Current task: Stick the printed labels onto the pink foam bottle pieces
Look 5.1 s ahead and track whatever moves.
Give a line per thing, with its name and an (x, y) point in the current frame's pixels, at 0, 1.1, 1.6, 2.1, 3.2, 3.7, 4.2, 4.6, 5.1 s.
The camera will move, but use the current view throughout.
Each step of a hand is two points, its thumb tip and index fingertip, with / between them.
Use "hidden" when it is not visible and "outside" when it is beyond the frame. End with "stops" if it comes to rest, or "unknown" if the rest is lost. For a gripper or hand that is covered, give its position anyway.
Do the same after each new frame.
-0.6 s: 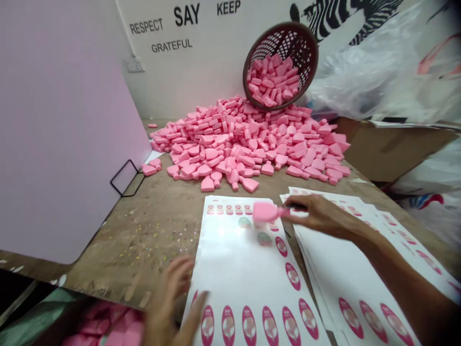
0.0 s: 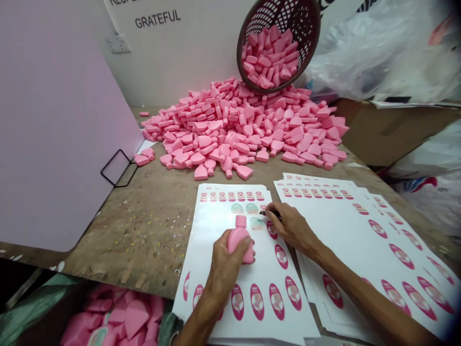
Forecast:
pink foam bottle: (241, 240) (247, 228) (238, 228) (233, 233) (230, 232) (195, 262) hidden hidden hidden
pink foam bottle: (243, 172) (243, 172) (243, 172) (243, 172) (243, 172) (243, 172) (243, 185) (222, 223) (228, 216)
small black label-lifting tool: (269, 212) (271, 219) (274, 222) (261, 230) (254, 223) (255, 194) (256, 186) (254, 207) (251, 208)
green rounded label: (257, 223) (258, 223) (251, 227) (234, 237) (228, 235) (192, 265) hidden hidden hidden
left hand: (252, 234)/(250, 237) (253, 219)/(252, 223) (224, 215)/(246, 221) (217, 219)/(242, 222) (238, 236)/(238, 223) (207, 268)/(208, 256) (179, 258)/(178, 252) (229, 214)/(227, 220) (234, 207)/(231, 212)
right hand: (268, 212)/(267, 214) (261, 219)/(268, 219) (260, 219)/(257, 217) (242, 228)/(241, 224) (244, 226)/(247, 211) (238, 199)/(244, 187) (239, 195)/(250, 188) (250, 206)/(251, 207) (247, 205)/(248, 209)

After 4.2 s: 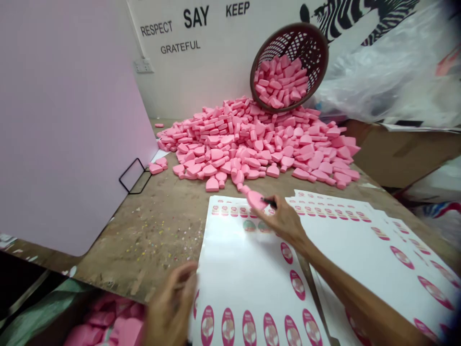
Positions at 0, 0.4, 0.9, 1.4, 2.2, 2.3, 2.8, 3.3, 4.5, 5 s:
pink foam bottle: (256, 200) (237, 238) (242, 231) (241, 231) (239, 233) (238, 233) (235, 234) (235, 235) hidden hidden
pink foam bottle: hidden hidden hidden hidden hidden hidden hidden hidden (244, 204) (254, 301)
small black label-lifting tool: (270, 202) (267, 223) (264, 224) (263, 222) (266, 231) (265, 233) (260, 234) (259, 232) (266, 204) (287, 231)
green rounded label: (249, 226) (249, 226) (249, 226) (250, 224) (242, 235) (239, 236) (235, 238) (234, 236) hidden hidden
left hand: (196, 272)/(192, 266) (245, 229)/(241, 235) (248, 222)/(244, 227) (248, 223)/(244, 227) (224, 218)/(245, 224) (223, 219)/(245, 224) (221, 219)/(245, 226) (245, 238)/(244, 228) (155, 333)/(154, 296) (268, 299)/(265, 292)
right hand: (252, 210)/(263, 203) (264, 221)/(264, 223) (260, 220)/(261, 225) (257, 222)/(262, 222) (250, 228)/(247, 223) (248, 230)/(244, 225) (246, 230)/(242, 227) (246, 232)/(243, 227) (256, 215)/(258, 213) (288, 233)/(280, 237)

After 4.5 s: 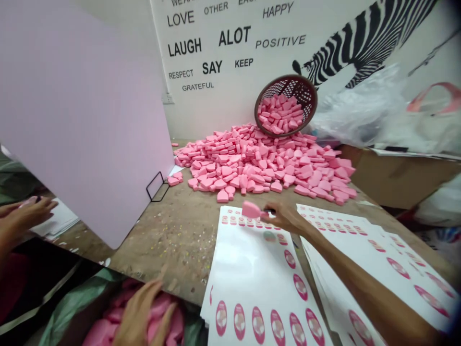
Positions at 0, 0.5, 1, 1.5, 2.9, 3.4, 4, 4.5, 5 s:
pink foam bottle: (253, 210) (263, 281) (270, 238) (267, 235) (266, 237) (264, 235) (262, 234) (251, 240) hidden
small black label-lifting tool: (271, 210) (290, 234) (283, 234) (288, 231) (290, 238) (288, 236) (287, 234) (300, 225) (287, 333)
green rounded label: (269, 236) (269, 236) (269, 236) (272, 235) (266, 240) (263, 239) (262, 237) (246, 243) hidden
left hand: (188, 297)/(185, 273) (274, 275)/(272, 278) (278, 230)/(270, 232) (271, 227)/(266, 230) (251, 219)/(274, 229) (252, 218)/(272, 227) (275, 236)/(270, 228) (258, 236)/(255, 238) (176, 322)/(156, 312)
right hand: (263, 219)/(265, 219) (290, 235)/(284, 240) (282, 233)/(279, 234) (278, 232)/(284, 234) (276, 231)/(270, 228) (273, 229)/(268, 228) (273, 228)/(271, 223) (282, 229)/(285, 218) outside/(282, 313)

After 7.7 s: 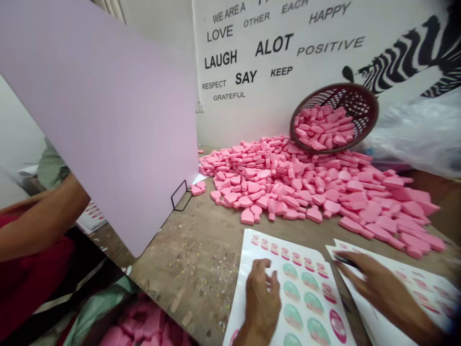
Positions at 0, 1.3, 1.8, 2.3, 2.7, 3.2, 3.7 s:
pink foam bottle: hidden (237, 306) (232, 322) (266, 340) outside stops
small black label-lifting tool: (346, 260) (349, 328) (341, 326) outside outside outside outside
left hand: (273, 273)/(275, 266) (245, 302)/(243, 308) (239, 318)/(236, 325) (274, 332)/(276, 341) outside/(291, 345) (294, 344)/(292, 343) (293, 345)/(290, 341)
right hand: (336, 262)/(332, 255) (336, 318)/(345, 318) (328, 316)/(339, 309) outside/(318, 339) outside outside outside

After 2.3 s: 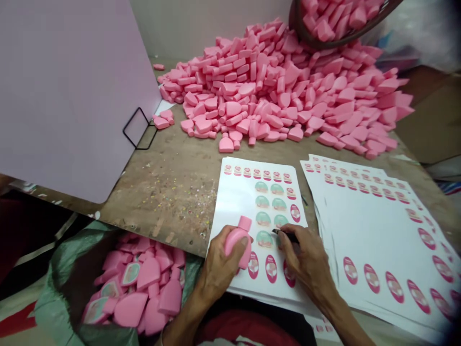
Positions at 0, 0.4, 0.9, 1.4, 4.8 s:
pink foam bottle: (239, 241) (254, 242) (254, 242) (255, 242) (248, 244)
small black label-lifting tool: (287, 235) (284, 239) (283, 243) (287, 243) (276, 246)
green rounded label: (264, 239) (264, 239) (264, 239) (264, 239) (249, 248)
left hand: (246, 236)/(247, 239) (262, 240)/(260, 237) (263, 238)/(260, 236) (261, 239)/(259, 235) (255, 248)/(257, 235)
right hand: (281, 235)/(281, 229) (279, 238)/(279, 239) (280, 240)/(280, 244) (282, 240)/(282, 243) (272, 244)/(269, 230)

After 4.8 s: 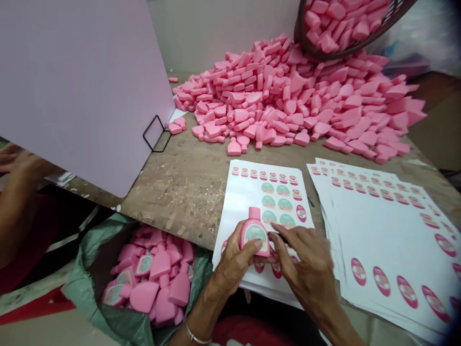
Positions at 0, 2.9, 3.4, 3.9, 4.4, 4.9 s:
pink foam bottle: (234, 148) (234, 148) (228, 147) (240, 224) (282, 236) (291, 241)
small black label-lifting tool: (280, 237) hidden (232, 142) (256, 222) (316, 227) (318, 240)

